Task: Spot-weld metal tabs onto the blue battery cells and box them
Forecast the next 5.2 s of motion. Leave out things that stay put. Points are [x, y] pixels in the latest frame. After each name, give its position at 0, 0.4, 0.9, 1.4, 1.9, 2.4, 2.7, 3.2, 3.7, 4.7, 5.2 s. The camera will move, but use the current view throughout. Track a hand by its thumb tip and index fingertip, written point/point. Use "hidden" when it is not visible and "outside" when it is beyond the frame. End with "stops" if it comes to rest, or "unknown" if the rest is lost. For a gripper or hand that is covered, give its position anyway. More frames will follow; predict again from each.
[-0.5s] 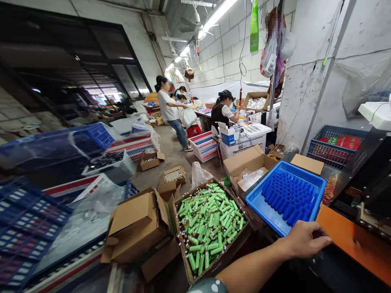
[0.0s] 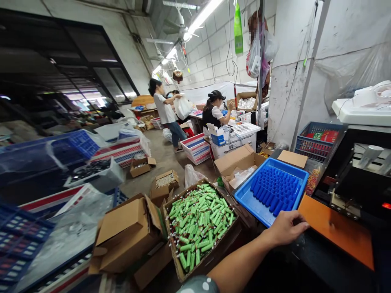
blue battery cell: hidden hidden hidden hidden hidden hidden hidden hidden hidden [252, 186] [325, 214]
wire lead with metal tabs: hidden hidden outside [368, 262] [340, 247] [327, 252] [332, 254] [331, 258] [328, 258] [330, 263] [361, 263]
left hand: [309, 227]/[307, 225] [309, 225]/[307, 228] [312, 230]/[306, 225] [366, 271]/[365, 270] [342, 255]/[333, 257] [333, 260]/[322, 261] [289, 218]/[288, 217] [273, 216]/[268, 210] [273, 214]/[269, 211] [256, 191]/[254, 190] [328, 220]/[328, 216]

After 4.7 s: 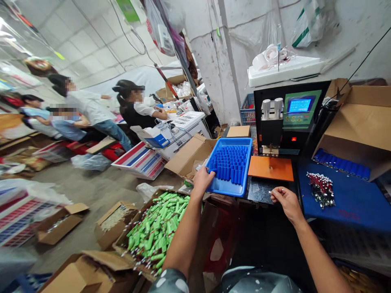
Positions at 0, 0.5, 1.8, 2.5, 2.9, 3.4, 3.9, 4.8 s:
blue battery cell: [208, 170] [263, 163] [270, 162] stops
wire lead with metal tabs: [270, 193] [284, 182] [273, 159] [273, 159] [273, 162] [273, 169] stops
left hand: [213, 172]/[211, 173] [266, 166]/[265, 163] [273, 166]/[273, 161] [273, 166]/[272, 161] [273, 166]/[272, 163] [271, 174]/[269, 174] [271, 173]/[271, 173] [270, 175]/[277, 168]
right hand: [272, 190]/[272, 193] [287, 179]/[286, 183] [273, 159]/[272, 160] [273, 159]/[272, 161] [273, 164]/[274, 167] [274, 163]/[277, 169] [274, 164]/[276, 169] [279, 164]/[280, 170]

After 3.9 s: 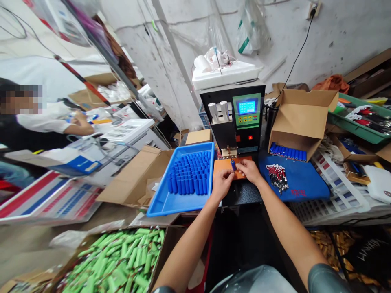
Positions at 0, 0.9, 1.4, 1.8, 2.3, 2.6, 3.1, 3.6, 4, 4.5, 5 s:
blue battery cell: [233, 164] [233, 164] [232, 166] [232, 164] [232, 163] [232, 163] [230, 163] [230, 163] [231, 163] [235, 165] [279, 146]
wire lead with metal tabs: [235, 169] [237, 167] [237, 165] [236, 162] [234, 161] [234, 160] [233, 160] [233, 161] [233, 161] hidden hidden
left hand: [234, 173]/[235, 174] [234, 176]/[239, 168] [236, 168]/[236, 167] [235, 168]/[235, 166] [234, 167]/[235, 163] [234, 167]/[235, 162] [234, 166]/[235, 162] [234, 166]/[235, 162] [233, 167]/[235, 162] [239, 170]/[239, 169] [277, 151]/[276, 149]
right hand: [235, 165]/[238, 168] [239, 164]/[241, 169] [239, 161]/[242, 166] [237, 159]/[240, 164] [236, 160]/[235, 162] [234, 160]/[235, 163] [233, 159]/[235, 162] [233, 158]/[235, 163] [232, 158]/[235, 162] [247, 167]/[246, 168] [305, 170]/[302, 171]

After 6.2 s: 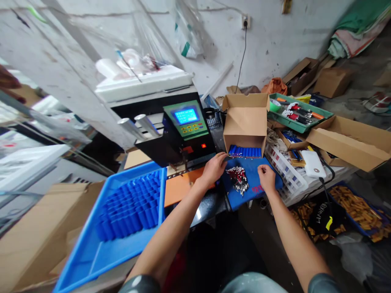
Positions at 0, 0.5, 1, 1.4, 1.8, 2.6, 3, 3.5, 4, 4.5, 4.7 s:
blue battery cell: hidden hidden hidden hidden hidden hidden hidden hidden hidden [82, 240] [112, 214]
wire lead with metal tabs: hidden hidden hidden hidden [236, 179] [193, 207] [180, 215] [190, 213] [191, 217] [197, 217] [196, 208]
left hand: [225, 162]/[228, 156] [169, 214]/[170, 206] [168, 215]/[171, 208] [170, 214]/[174, 208] [171, 214]/[175, 208] [188, 210]/[193, 208] [180, 216]/[183, 216] [124, 229]/[128, 222] [110, 234]/[106, 235] [88, 236]/[85, 236] [121, 212]/[120, 209]
right hand: [259, 167]/[258, 168] [235, 168]/[234, 169] [238, 176]/[236, 177] [238, 180]/[237, 182] [239, 180]/[237, 182] [198, 209]/[198, 211] [178, 216]/[184, 215] [188, 210]/[192, 212] [190, 216]/[194, 218] [195, 214]/[199, 217] [197, 206]/[199, 208]

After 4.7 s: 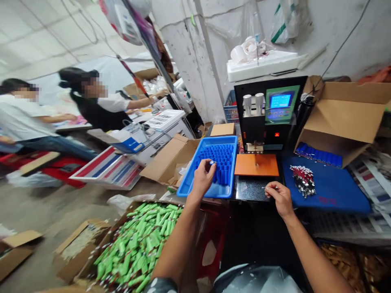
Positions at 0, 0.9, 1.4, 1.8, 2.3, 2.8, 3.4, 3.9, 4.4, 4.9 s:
blue battery cell: [211, 164] [256, 159] [256, 160] [256, 159] [256, 159] [256, 159] [256, 161] [257, 161] [257, 162] [257, 166]
wire lead with metal tabs: [265, 188] [261, 158] [259, 156] [258, 156] [258, 156] [259, 158] [257, 166] [259, 166] [258, 168] [262, 163]
left hand: [216, 164]/[215, 163] [259, 164]/[259, 160] [259, 163]/[260, 159] [259, 163]/[260, 158] [259, 163]/[259, 158] [259, 163]/[259, 159] [252, 169]/[255, 164] [258, 169]/[259, 170] [257, 169]/[257, 168] [257, 171]/[262, 160]
right hand: [266, 187]/[266, 190] [265, 158]/[265, 160] [262, 155]/[261, 160] [260, 155]/[259, 159] [260, 156]/[259, 159] [261, 157]/[261, 158] [259, 162]/[262, 167] [258, 163]/[261, 166] [259, 166]/[261, 169] [265, 163]/[265, 167]

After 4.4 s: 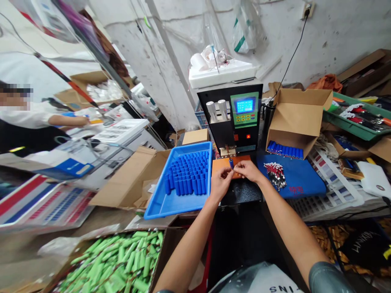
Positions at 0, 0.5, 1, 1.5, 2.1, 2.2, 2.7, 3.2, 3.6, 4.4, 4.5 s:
blue battery cell: [232, 164] [232, 168] [232, 164] [231, 162] [231, 163] [231, 162] [230, 162] [230, 162] [230, 164] [276, 143] [278, 143]
wire lead with metal tabs: [233, 170] [236, 165] [237, 163] [234, 160] [233, 160] [233, 159] [233, 160] [233, 160] [234, 161] hidden hidden
left hand: [232, 172]/[233, 171] [233, 173]/[237, 162] [235, 167]/[234, 168] [234, 166]/[234, 165] [233, 165]/[233, 165] [233, 165]/[233, 165] [233, 165]/[233, 164] [233, 165]/[233, 165] [235, 166]/[234, 164] [278, 147]/[275, 149] [278, 146]/[276, 147]
right hand: [233, 169]/[236, 171] [238, 164]/[239, 169] [238, 160]/[240, 165] [233, 157]/[236, 161] [233, 158]/[234, 162] [233, 158]/[234, 161] [232, 158]/[232, 161] [233, 158]/[233, 161] [233, 159]/[235, 164] [300, 166]/[297, 168] [301, 165]/[298, 168]

